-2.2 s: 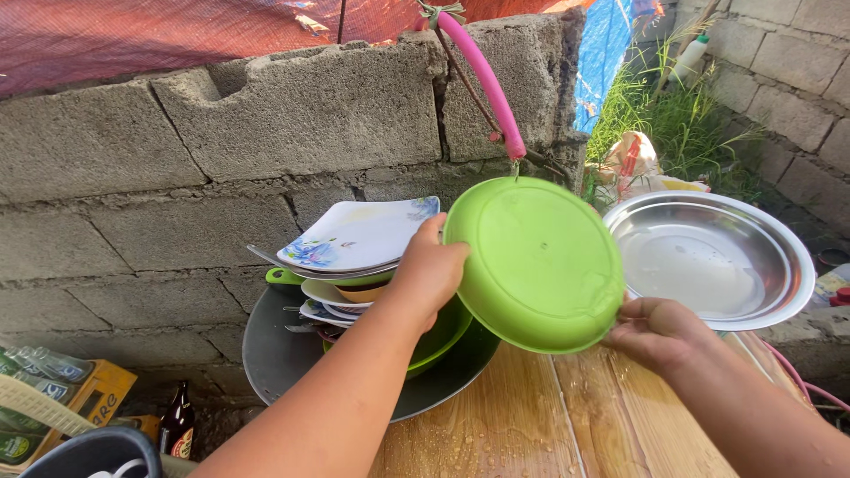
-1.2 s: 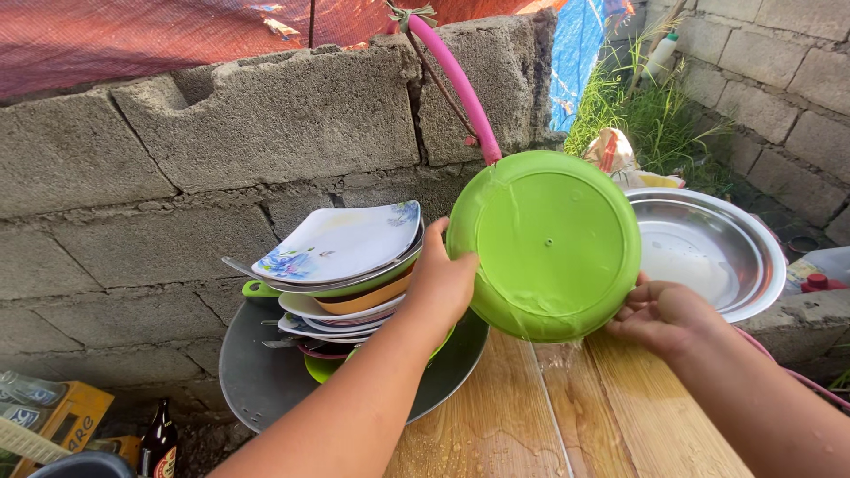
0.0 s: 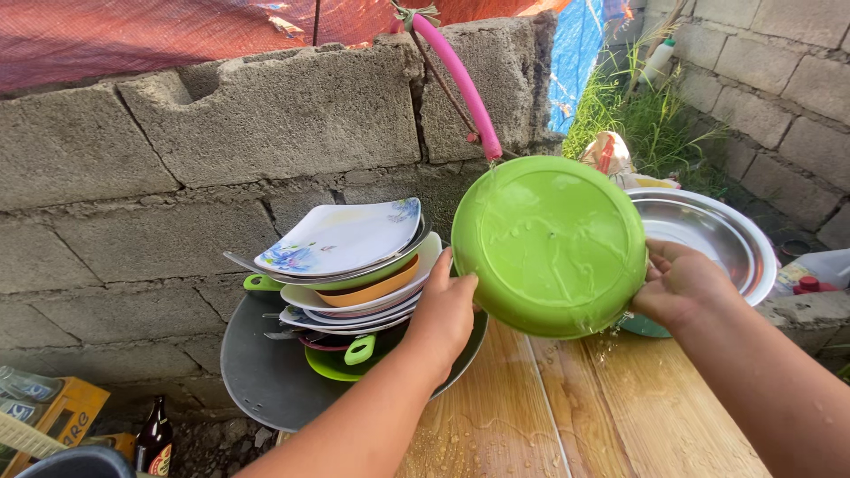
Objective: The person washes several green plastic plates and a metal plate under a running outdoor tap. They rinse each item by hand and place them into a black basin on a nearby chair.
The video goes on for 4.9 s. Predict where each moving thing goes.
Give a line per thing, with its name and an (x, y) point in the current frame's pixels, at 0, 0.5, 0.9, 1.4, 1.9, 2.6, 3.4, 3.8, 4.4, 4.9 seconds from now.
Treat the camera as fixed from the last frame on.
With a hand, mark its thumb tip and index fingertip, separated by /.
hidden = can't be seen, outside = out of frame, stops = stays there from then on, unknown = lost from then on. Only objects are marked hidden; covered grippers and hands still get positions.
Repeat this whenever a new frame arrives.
green plastic plate: (550, 247) (586, 267) (546, 258) (547, 255) (551, 260) (559, 287) (558, 285) (554, 276) (527, 265) (528, 263)
left hand: (472, 274)/(459, 247) (493, 231)/(522, 235) (442, 228)/(460, 227) (449, 244)/(442, 217) (463, 258)/(452, 229) (491, 239)/(499, 231) (496, 242)/(503, 241) (574, 266)/(548, 229) (573, 238)/(511, 216) (557, 232)/(494, 204)
right hand: (651, 242)/(630, 238) (696, 236)/(691, 236) (641, 257)/(622, 259) (644, 265)/(624, 260) (650, 269)/(629, 265) (657, 269)/(625, 260) (655, 271)/(624, 258) (646, 273)/(619, 255) (617, 278)/(594, 262) (618, 284)/(595, 267)

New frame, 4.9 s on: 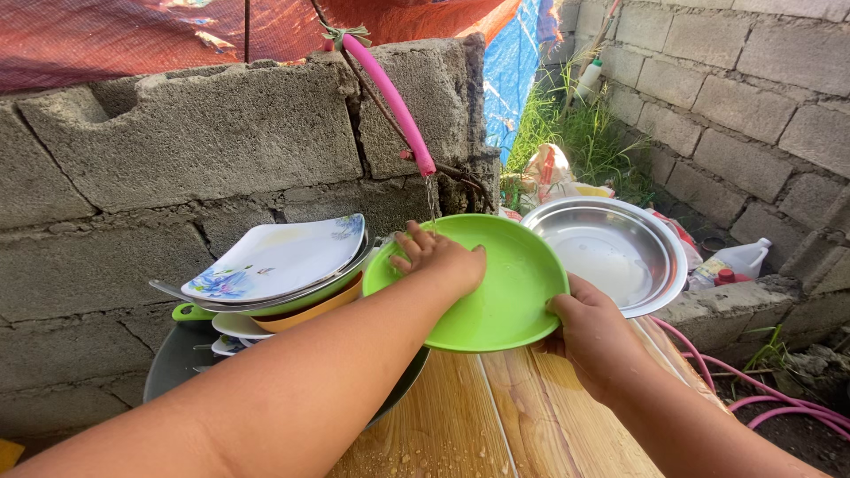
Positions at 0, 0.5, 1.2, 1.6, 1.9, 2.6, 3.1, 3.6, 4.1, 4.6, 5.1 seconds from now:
green plastic plate: (467, 281) (449, 283) (458, 274) (458, 280) (508, 266) (460, 283) (479, 259) (463, 272) (472, 285) (455, 287) (479, 256)
left hand: (495, 248)/(434, 224) (520, 258)/(470, 231) (529, 283)/(499, 237) (499, 276)/(482, 235) (419, 273)/(420, 260) (524, 293)/(490, 246) (530, 317)/(543, 279) (531, 281)/(514, 242) (488, 255)/(453, 239) (512, 258)/(480, 234) (524, 321)/(544, 290)
right hand: (550, 296)/(529, 280) (533, 298)/(512, 277) (539, 286)/(517, 276) (546, 282)/(524, 269) (581, 261)/(559, 247) (543, 279)/(523, 267) (558, 277)/(542, 271) (539, 298)/(524, 294) (549, 307)/(530, 297) (536, 311)/(516, 299) (550, 292)/(538, 282)

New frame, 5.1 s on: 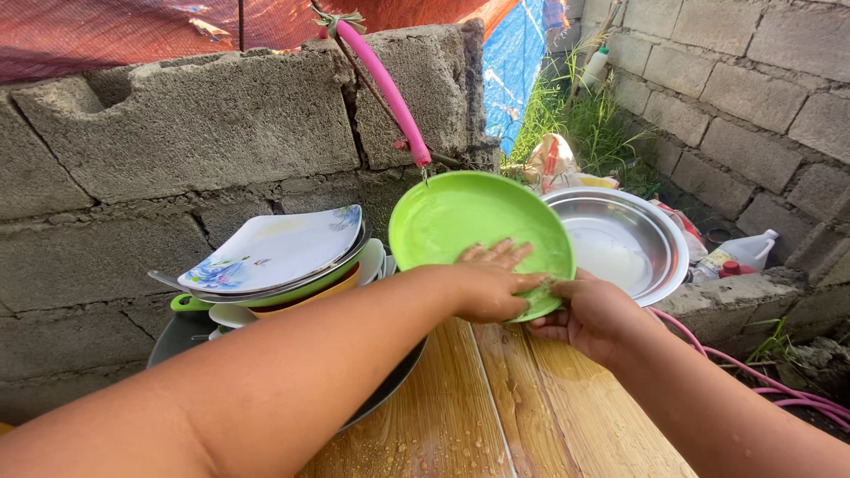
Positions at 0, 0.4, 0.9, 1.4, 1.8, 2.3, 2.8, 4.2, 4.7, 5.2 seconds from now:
green plastic plate: (482, 246) (488, 273) (481, 277) (517, 252) (484, 254) (505, 226) (502, 261) (475, 294) (511, 254) (535, 226)
left hand: (527, 310)/(548, 279) (459, 261)/(438, 226) (423, 237)/(422, 204) (439, 268)/(444, 268) (405, 224)/(410, 229) (438, 272)/(436, 261) (422, 225)/(453, 234) (394, 302)/(409, 298) (425, 272)/(428, 244) (470, 283)/(444, 236)
right hand: (554, 282)/(542, 272) (561, 293)/(546, 286) (554, 305)/(538, 298) (588, 222)/(577, 215) (553, 275)/(544, 258) (574, 225)/(566, 221) (582, 284)/(580, 253) (550, 271)/(535, 257) (595, 222)/(571, 221) (622, 208)/(607, 194)

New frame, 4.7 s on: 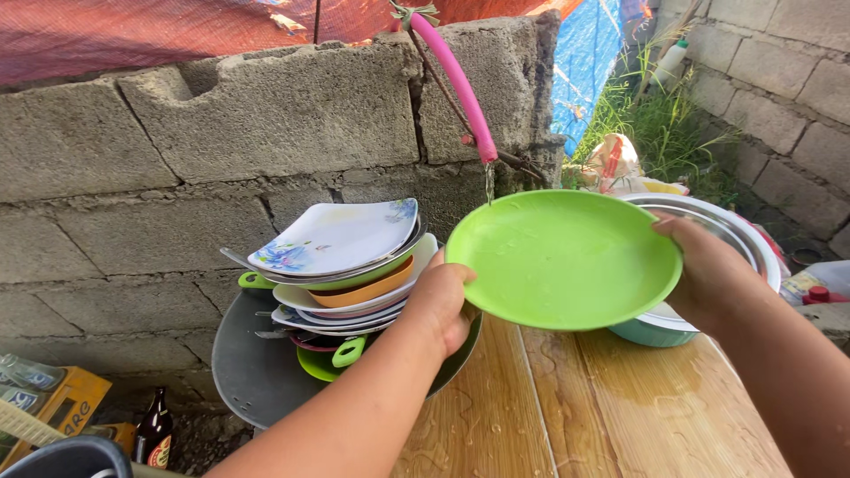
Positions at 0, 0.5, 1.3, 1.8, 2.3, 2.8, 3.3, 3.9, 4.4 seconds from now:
green plastic plate: (563, 259) (594, 231) (521, 285) (543, 257) (613, 221) (491, 297) outside outside outside
left hand: (473, 271)/(476, 242) (518, 286)/(493, 235) (568, 299)/(548, 255) (562, 292)/(560, 239) (560, 276)/(554, 286) (424, 254)/(446, 265) (108, 345)/(161, 340) (41, 388)/(83, 385) outside
right hand: (659, 232)/(632, 229) (694, 218)/(677, 203) (612, 272)/(586, 276) (625, 265)/(605, 254) (688, 208)/(672, 187) (623, 288)/(566, 231) (232, 281)/(234, 268) (75, 364)/(102, 336) outside

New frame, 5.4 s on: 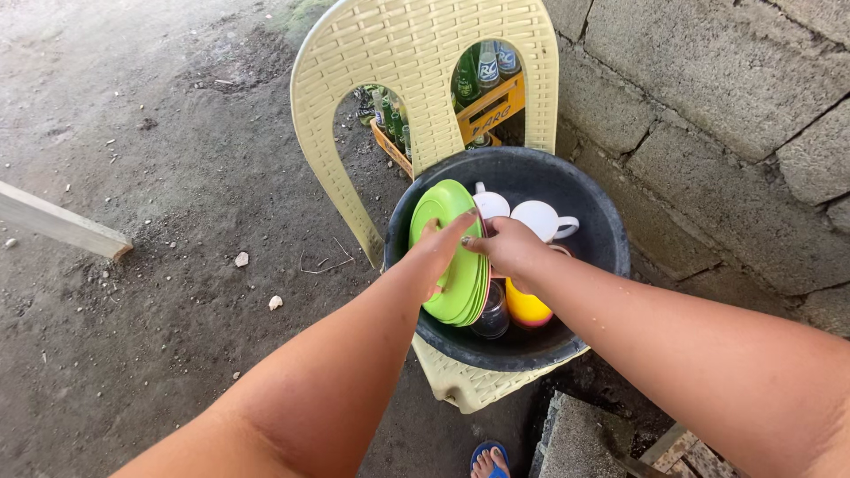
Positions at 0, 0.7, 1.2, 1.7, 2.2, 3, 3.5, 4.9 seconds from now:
green plastic plate: (444, 250) (447, 266) (504, 340) hidden hidden hidden hidden hidden
left hand: (474, 213)/(430, 222) (488, 226)/(435, 204) outside unknown
right hand: (464, 241)/(467, 234) (494, 256)/(513, 207) outside unknown

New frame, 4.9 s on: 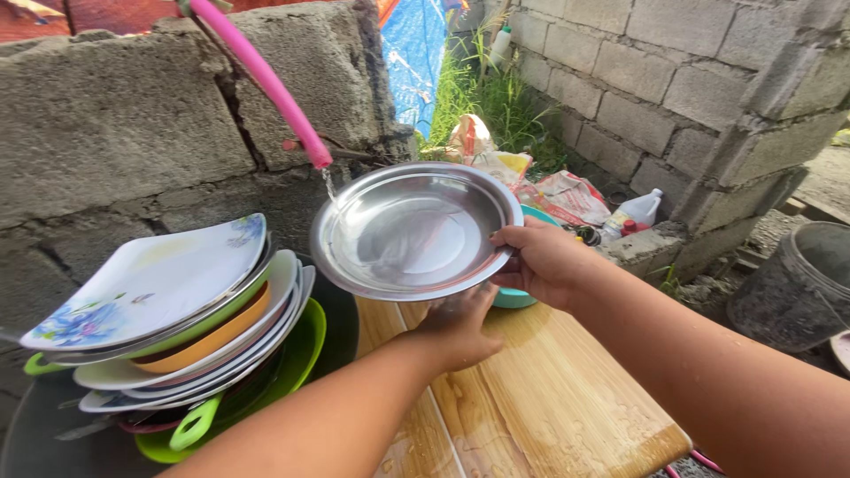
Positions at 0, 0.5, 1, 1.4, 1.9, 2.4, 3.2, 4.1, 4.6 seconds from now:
round metal plate: (416, 231) (410, 254) (403, 273) (401, 270) (398, 282) (393, 245) (389, 251) (400, 246) (412, 246)
teal plastic basin: (523, 266) (534, 241) stops
left hand: (504, 343)/(495, 280) (413, 274)/(407, 247) (418, 280)/(394, 248) (426, 255)/(397, 221) (402, 248)/(379, 204) (417, 235)/(396, 201) (432, 234)/(398, 195) (449, 263)/(444, 217) (408, 244)/(388, 210)
right hand: (496, 233)/(492, 231) (485, 255)/(475, 249) (483, 262)/(466, 256) (483, 263)/(468, 255) (482, 263)/(466, 257) (473, 230)/(460, 224) (473, 241)/(463, 233) (484, 239)/(468, 233) (495, 238)/(483, 233)

